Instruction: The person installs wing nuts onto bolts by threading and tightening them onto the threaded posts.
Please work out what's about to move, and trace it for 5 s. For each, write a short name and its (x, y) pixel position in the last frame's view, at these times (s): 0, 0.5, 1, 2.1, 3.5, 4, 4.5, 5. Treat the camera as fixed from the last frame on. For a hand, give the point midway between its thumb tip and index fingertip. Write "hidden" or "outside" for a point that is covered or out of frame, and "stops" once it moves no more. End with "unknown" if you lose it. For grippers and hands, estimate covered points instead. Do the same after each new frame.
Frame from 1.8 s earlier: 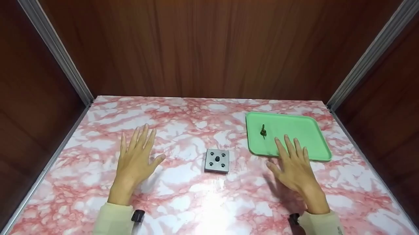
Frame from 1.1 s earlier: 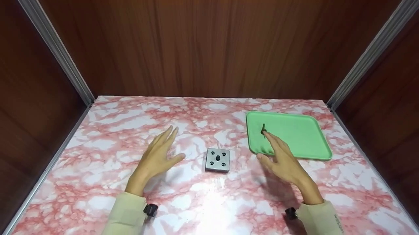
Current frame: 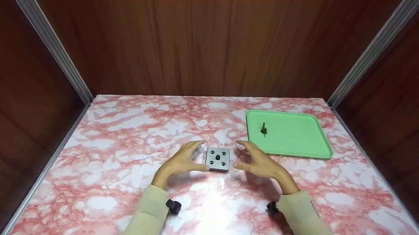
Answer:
right hand: (238, 150) (232, 154) (230, 159) (244, 141) (269, 123) (267, 126) stops

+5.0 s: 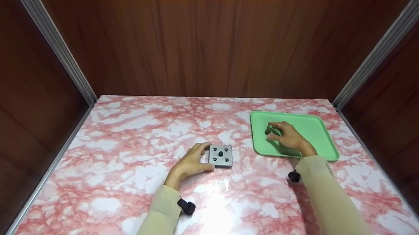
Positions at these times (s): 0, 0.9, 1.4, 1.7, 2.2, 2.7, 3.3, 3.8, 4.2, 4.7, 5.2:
metal wing nut: (268, 131) (264, 129) (255, 130) (248, 132) (240, 137) (231, 143) (224, 149) stops
right hand: (271, 128) (267, 125) (259, 126) (251, 127) (242, 133) (234, 139) (226, 146) (224, 147) stops

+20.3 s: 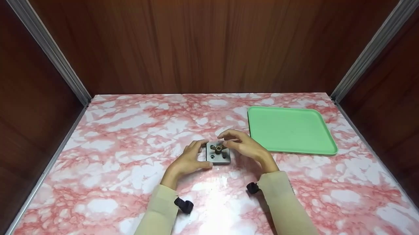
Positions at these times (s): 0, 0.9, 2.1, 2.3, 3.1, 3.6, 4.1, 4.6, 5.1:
right hand: (224, 138) (224, 142) (223, 144) (223, 144) (222, 146) stops

